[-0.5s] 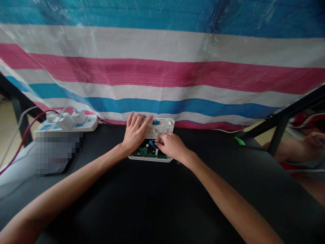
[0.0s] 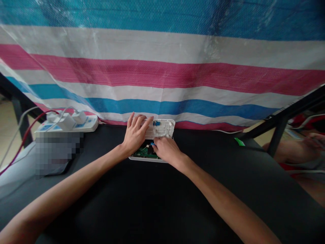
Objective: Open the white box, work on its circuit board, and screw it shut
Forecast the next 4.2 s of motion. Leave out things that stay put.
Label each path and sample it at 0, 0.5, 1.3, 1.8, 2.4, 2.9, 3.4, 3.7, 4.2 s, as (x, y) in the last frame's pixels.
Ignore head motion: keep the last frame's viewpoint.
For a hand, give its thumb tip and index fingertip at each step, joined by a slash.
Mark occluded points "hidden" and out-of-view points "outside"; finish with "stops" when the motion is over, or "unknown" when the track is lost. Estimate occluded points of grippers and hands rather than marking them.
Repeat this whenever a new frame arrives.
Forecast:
blue fiber connector: (153, 144) (156, 142) (160, 131) (161, 129) (162, 127) stops
right hand: (153, 145)/(154, 144) (158, 140)/(158, 141) (160, 133)/(161, 139) (163, 132)/(161, 131) (163, 131)/(162, 133) (164, 130)/(162, 134) (166, 130)/(166, 133) stops

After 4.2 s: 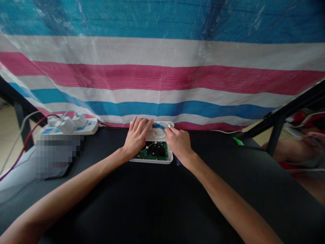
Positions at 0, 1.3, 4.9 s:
right hand: (166, 131)/(165, 133) (164, 127)/(162, 126) (194, 114)/(191, 100)

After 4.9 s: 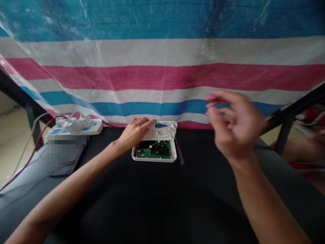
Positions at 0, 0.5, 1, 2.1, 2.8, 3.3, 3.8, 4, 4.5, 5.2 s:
white box lid: (157, 131) (157, 136) (158, 141) (155, 145) (155, 146) (155, 146) (154, 145) (154, 144) stops
left hand: (148, 127)/(156, 121) (149, 137)/(153, 136) (151, 148)/(155, 146) (143, 163)/(152, 136) (144, 161)/(153, 137) (144, 161)/(153, 138) (143, 159)/(153, 137) (143, 157)/(152, 136) (146, 157)/(149, 135) (144, 156)/(148, 135)
right hand: (198, 112)/(195, 99) (166, 143)/(162, 132) (164, 155)/(159, 132) (162, 163)/(157, 137) (163, 163)/(158, 137) (162, 163)/(157, 137) (163, 162)/(158, 136) (161, 159)/(157, 134) (161, 157)/(158, 134) (160, 155)/(159, 134)

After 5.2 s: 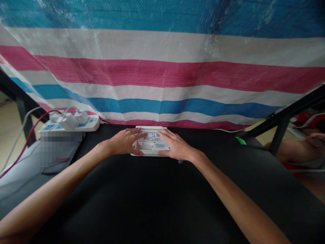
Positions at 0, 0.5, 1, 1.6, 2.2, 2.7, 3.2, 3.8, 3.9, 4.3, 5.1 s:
purple-handled screwdriver: (180, 161) (180, 161) (180, 161) (180, 161) (180, 161) (180, 161) (180, 161) (180, 161) (179, 154) (180, 152) (169, 140)
left hand: (141, 154)/(147, 133) (141, 148)/(147, 135) (138, 147)/(147, 135) (138, 146)/(147, 134) (136, 144)/(140, 134) (144, 145)/(148, 138) (151, 144)/(152, 134) (156, 147)/(157, 133) (156, 146)/(157, 133) (156, 147)/(157, 133) (153, 134)/(154, 135)
right hand: (158, 154)/(158, 132) (158, 151)/(158, 132) (158, 151)/(156, 131) (158, 151)/(156, 132) (158, 151)/(157, 133) (158, 151)/(157, 134) (165, 151)/(160, 137) (177, 151)/(185, 154) (175, 153)/(184, 156) (178, 151)/(183, 155) (168, 144)/(171, 148)

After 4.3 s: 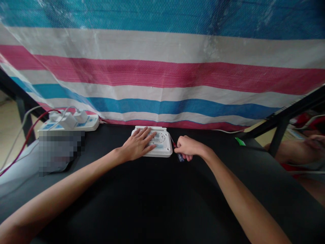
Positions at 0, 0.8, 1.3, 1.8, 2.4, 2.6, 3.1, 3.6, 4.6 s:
purple-handled screwdriver: (178, 152) (167, 139) (164, 142) (137, 130) (164, 133) (164, 133) (160, 137) (161, 139) (174, 139)
left hand: (155, 147)/(156, 133) (152, 134)/(153, 135) (156, 137)/(156, 139) (145, 122)/(146, 128) (153, 137)/(155, 133) (151, 134)/(156, 131) (152, 136)/(152, 128) (150, 130)/(149, 124) (154, 132)/(151, 138)
right hand: (176, 151)/(182, 155) (166, 144)/(170, 148) (165, 146)/(169, 152) (164, 136)/(164, 141) (162, 135)/(161, 136) (160, 137)/(159, 138) (159, 138)/(158, 137) (158, 137)/(157, 135) (167, 135)/(161, 134)

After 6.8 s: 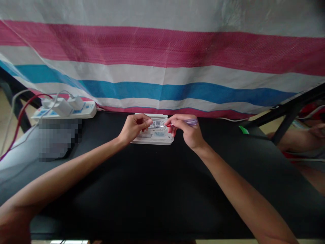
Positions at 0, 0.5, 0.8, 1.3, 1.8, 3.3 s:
left hand: (156, 121)/(151, 124) (155, 118)/(150, 127) (157, 120)/(152, 127) (155, 118)/(151, 125) (156, 120)/(153, 130) (156, 120)/(155, 129)
right hand: (171, 119)/(166, 125) (172, 119)/(166, 124) (173, 119)/(166, 124) (173, 120)/(166, 125) (170, 122)/(163, 127) (167, 124)/(161, 128)

